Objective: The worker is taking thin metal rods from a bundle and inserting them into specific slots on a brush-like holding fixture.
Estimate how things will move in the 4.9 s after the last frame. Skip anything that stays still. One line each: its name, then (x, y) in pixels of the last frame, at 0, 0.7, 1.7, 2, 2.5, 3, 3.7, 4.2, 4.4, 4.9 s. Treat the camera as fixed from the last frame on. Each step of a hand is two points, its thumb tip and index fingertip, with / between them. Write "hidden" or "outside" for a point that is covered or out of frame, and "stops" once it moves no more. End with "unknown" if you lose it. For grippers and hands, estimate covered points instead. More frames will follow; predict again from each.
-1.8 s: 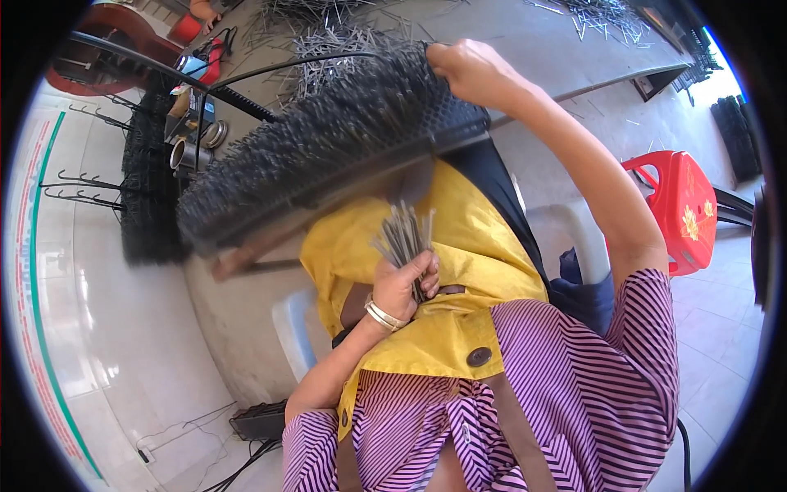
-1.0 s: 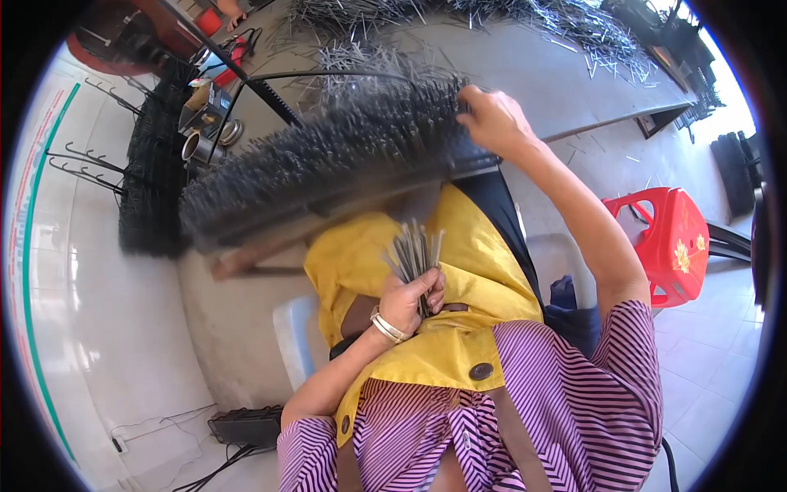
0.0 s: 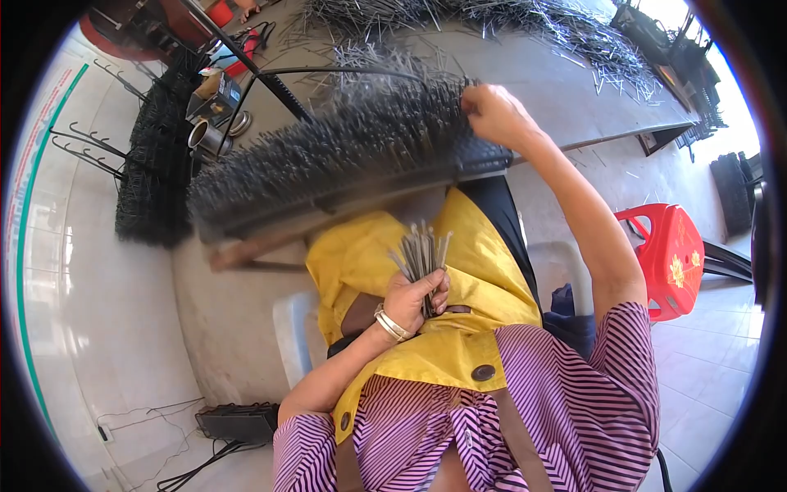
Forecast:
thin metal rod: hidden hidden hidden hidden hidden hidden (481, 163) (468, 124) (462, 123) (459, 113)
right hand: (475, 114)/(471, 108) (469, 119)/(466, 112) (456, 101)/(454, 95) (462, 95)/(457, 89) (463, 85)/(458, 84) (463, 137)/(468, 129) (506, 138)/(502, 134) (489, 103)/(484, 99) (479, 107)/(475, 104) (466, 101)/(470, 96)

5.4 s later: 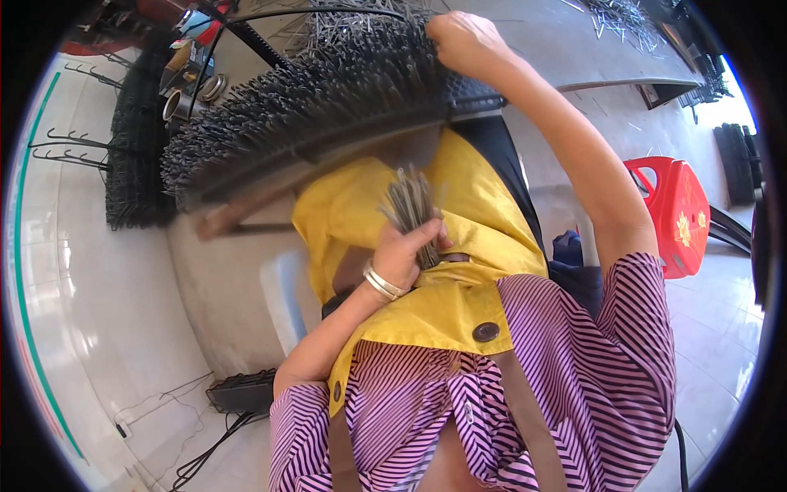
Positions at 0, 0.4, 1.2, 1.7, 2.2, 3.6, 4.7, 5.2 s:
thin metal rod: hidden hidden (445, 64) (407, 77) (411, 89) hidden hidden hidden
thin metal rod: hidden hidden hidden hidden hidden (429, 197) (437, 180) (444, 74)
left hand: (433, 222)/(438, 218) (432, 221)/(436, 215) (428, 218)/(433, 206) (432, 216)/(432, 209) (433, 216)/(430, 209) (432, 221)/(427, 209) (429, 215)/(429, 209) (427, 212)/(431, 202)
right hand: (443, 44)/(438, 40) (459, 107)/(460, 90) (456, 44)/(463, 40) (409, 62)/(416, 54) (417, 81)/(422, 72) (434, 44)/(433, 38) (446, 153)/(443, 148) (456, 55)/(452, 41)

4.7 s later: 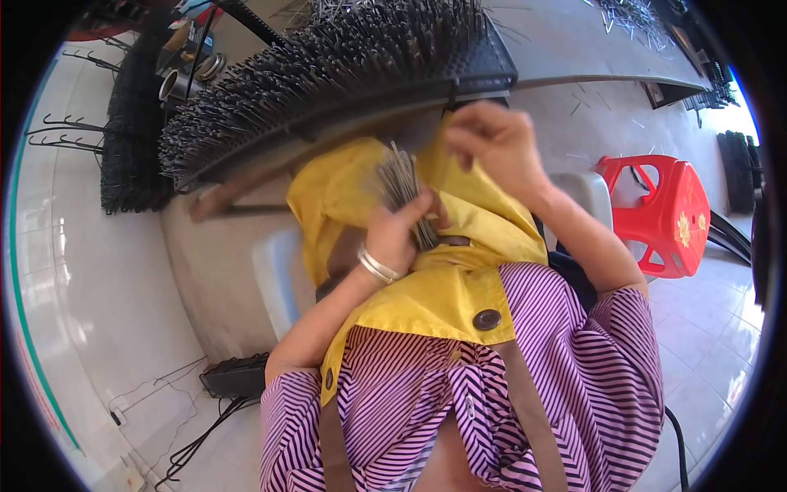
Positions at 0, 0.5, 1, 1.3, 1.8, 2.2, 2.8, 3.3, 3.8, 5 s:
bundle of thin metal rods: (407, 197) (412, 198) (412, 201) (408, 201) (407, 203) (407, 203) (412, 201) (409, 202) (413, 201) (425, 197)
thin metal rod: (439, 162) (450, 54) (430, 57) (435, 55) (435, 50) hidden hidden hidden hidden hidden
thin metal rod: hidden hidden hidden hidden hidden hidden (459, 157) (440, 55) (418, 61) hidden
thin metal rod: hidden hidden hidden hidden hidden hidden hidden (433, 180) (451, 190) (470, 31)
left hand: (429, 199)/(429, 193) (427, 195)/(431, 185) (429, 199)/(435, 193) (431, 200)/(433, 200) (430, 204)/(434, 203) (430, 203)/(432, 201) (426, 200)/(436, 195) (431, 202)/(431, 197) (437, 208)/(437, 197) (440, 202)/(447, 190)
right hand: (449, 135)/(446, 130) (463, 35)/(460, 21) (448, 54)/(432, 39) (445, 44)/(440, 37) (444, 46)/(436, 41) (444, 105)/(442, 90) (478, 105)/(476, 105) (458, 33)/(455, 27) (418, 46)/(428, 40) (486, 17)/(483, 9)

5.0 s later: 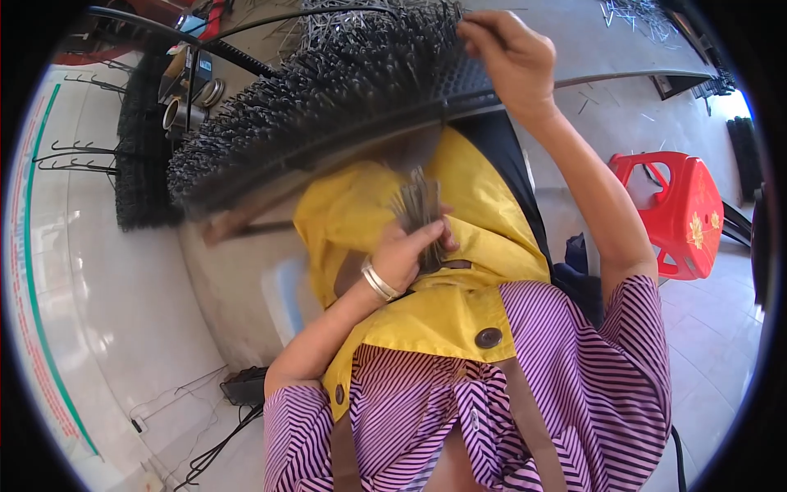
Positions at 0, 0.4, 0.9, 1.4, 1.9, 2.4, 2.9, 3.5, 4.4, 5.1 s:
bundle of thin metal rods: (423, 219) (420, 222) (412, 222) (414, 221) (412, 222) (410, 222) (411, 217) (410, 217) stops
thin metal rod: (454, 48) (425, 64) hidden hidden hidden hidden hidden hidden hidden hidden
thin metal rod: hidden hidden hidden hidden hidden hidden (428, 192) (422, 195) (418, 63) (418, 72)
left hand: (438, 224)/(445, 211) (436, 226)/(443, 218) (435, 224)/(438, 219) (434, 223)/(438, 217) (434, 225)/(437, 218) (431, 224)/(434, 220) (428, 215)/(432, 213) (430, 214)/(435, 213) (425, 219)/(428, 212) (427, 225)/(427, 216)
right hand: (469, 30)/(466, 22) (433, 59)/(426, 52) (468, 70)/(471, 58) (433, 59)/(441, 51) (428, 26)/(439, 21) (426, 59)/(430, 54) (450, 69)/(440, 53) (432, 185)/(429, 177) (438, 49)/(429, 42) (420, 60)/(427, 52)

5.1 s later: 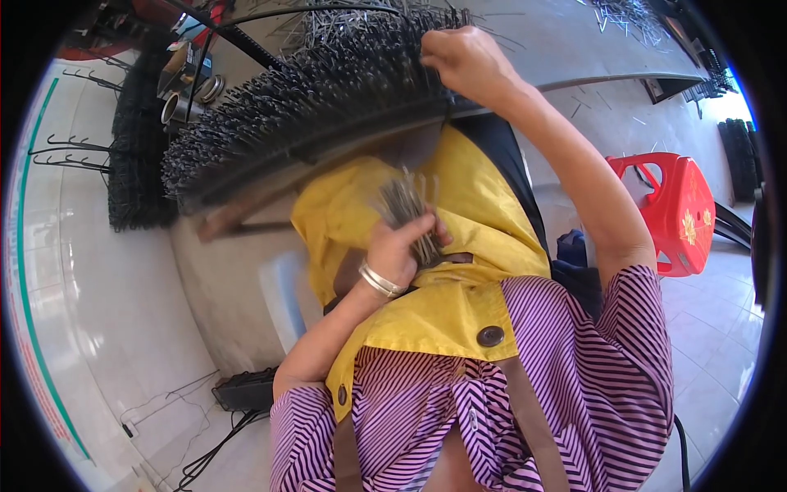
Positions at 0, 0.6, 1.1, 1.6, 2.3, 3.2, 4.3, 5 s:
bundle of thin metal rods: (411, 216) (411, 217) (409, 219) (410, 219) (409, 218) (407, 220) (407, 220) (420, 199)
thin metal rod: (425, 69) (428, 68) (446, 60) (445, 56) (416, 62) hidden hidden hidden
thin metal rod: hidden hidden hidden hidden hidden hidden (425, 186) (442, 175)
left hand: (431, 218)/(430, 211) (432, 221)/(432, 213) (431, 220)/(430, 212) (422, 214)/(428, 212) (421, 213)/(427, 211) (423, 216)/(424, 207) (424, 217)/(424, 207) (437, 197)/(436, 187)
right hand: (428, 57)/(434, 49) (440, 52)/(439, 49) (451, 47)/(453, 42) (445, 45)/(451, 40) (429, 56)/(434, 50) (474, 116)/(470, 111) (441, 57)/(438, 53) (449, 147)/(445, 141)

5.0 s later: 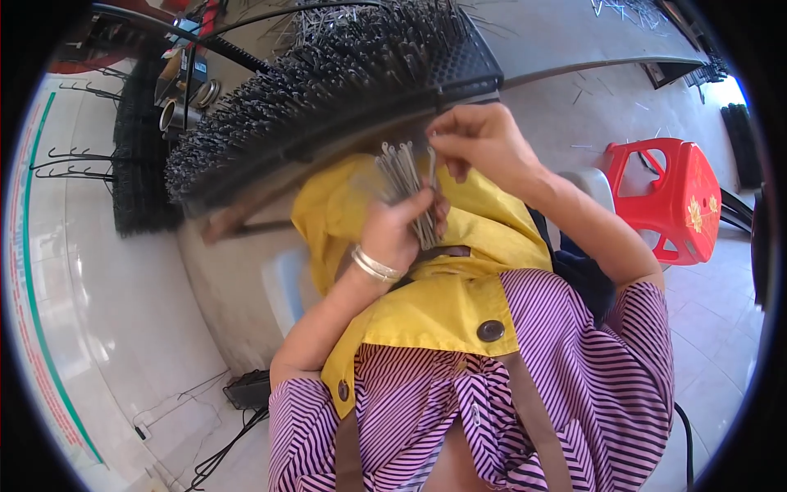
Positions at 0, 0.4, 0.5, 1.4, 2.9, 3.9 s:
bundle of thin metal rods: (411, 194) (413, 185) (426, 211) (409, 174) (409, 175) (416, 182)
thin metal rod: (432, 169) (473, 98) (492, 41) (444, 36) hidden hidden
left hand: (428, 192)/(426, 181) (435, 188)/(437, 180) (446, 219)/(451, 211) (427, 183)/(434, 184) (422, 171)/(427, 170) (438, 183)/(436, 175)
right hand: (436, 140)/(433, 134) (507, 62)/(501, 60) (518, 33)/(511, 27) (456, 31)/(458, 27) (490, 15)/(489, 15) (435, 138)/(433, 132)

